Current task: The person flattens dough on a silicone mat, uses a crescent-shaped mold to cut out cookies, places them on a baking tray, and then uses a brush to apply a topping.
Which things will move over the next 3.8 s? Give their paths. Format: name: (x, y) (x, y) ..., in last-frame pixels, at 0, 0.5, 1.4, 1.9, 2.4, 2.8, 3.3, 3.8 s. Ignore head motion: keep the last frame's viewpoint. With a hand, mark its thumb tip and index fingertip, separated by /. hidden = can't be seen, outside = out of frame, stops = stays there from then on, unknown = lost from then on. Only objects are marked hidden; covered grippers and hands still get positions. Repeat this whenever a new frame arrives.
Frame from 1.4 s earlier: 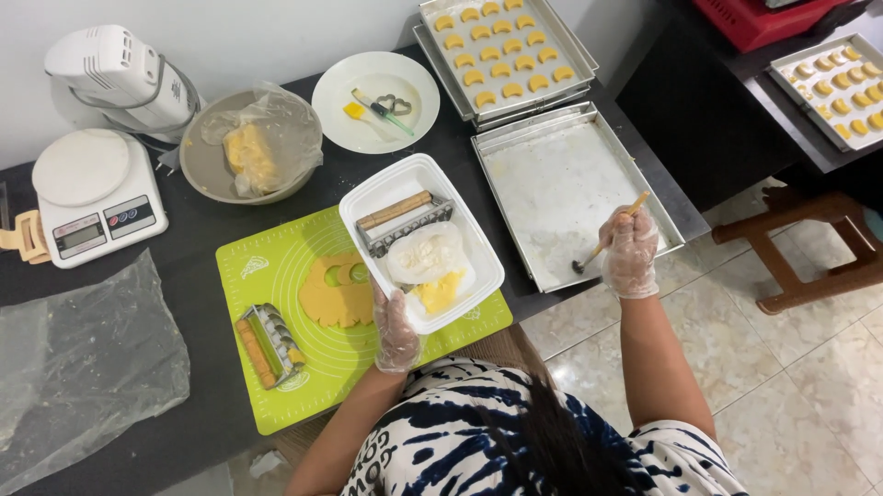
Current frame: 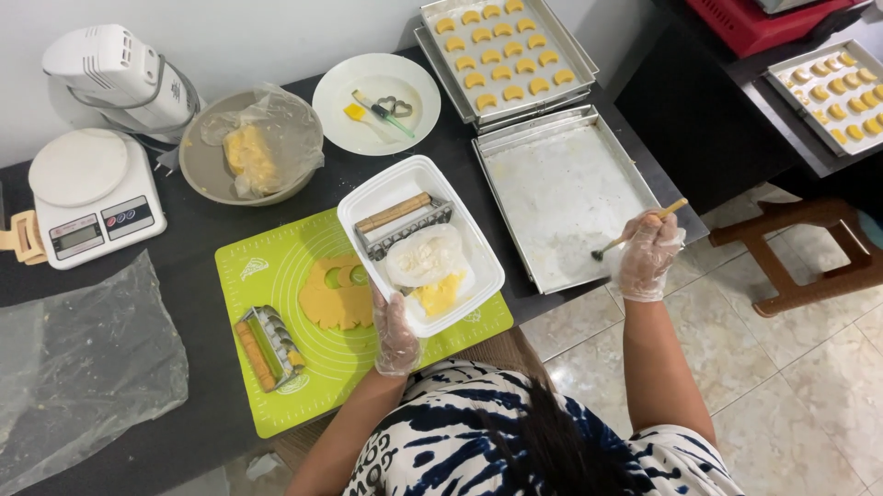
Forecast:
white plastic container with baking supplies: (421, 244) (422, 245) (422, 245) (421, 245) (436, 255) (408, 279) (390, 250) (380, 104)
wooden-handled brush: (640, 227) (660, 218) (703, 218) (694, 213) (540, 274) (494, 288) (480, 246) (452, 112)
left hand: (407, 302)/(401, 299) (406, 303)/(399, 300) (410, 298)/(398, 300) (413, 299)/(399, 297) (409, 305)/(386, 262) (380, 336)/(359, 290) (348, 328)/(319, 281) (264, 422)/(229, 389)
right hand: (653, 210)/(632, 226) (673, 206)/(653, 219) (714, 204)/(706, 221) (706, 205)/(689, 210) (557, 259)/(562, 261) (489, 293)/(481, 246) (457, 280)/(446, 266) (458, 190)/(427, 166)

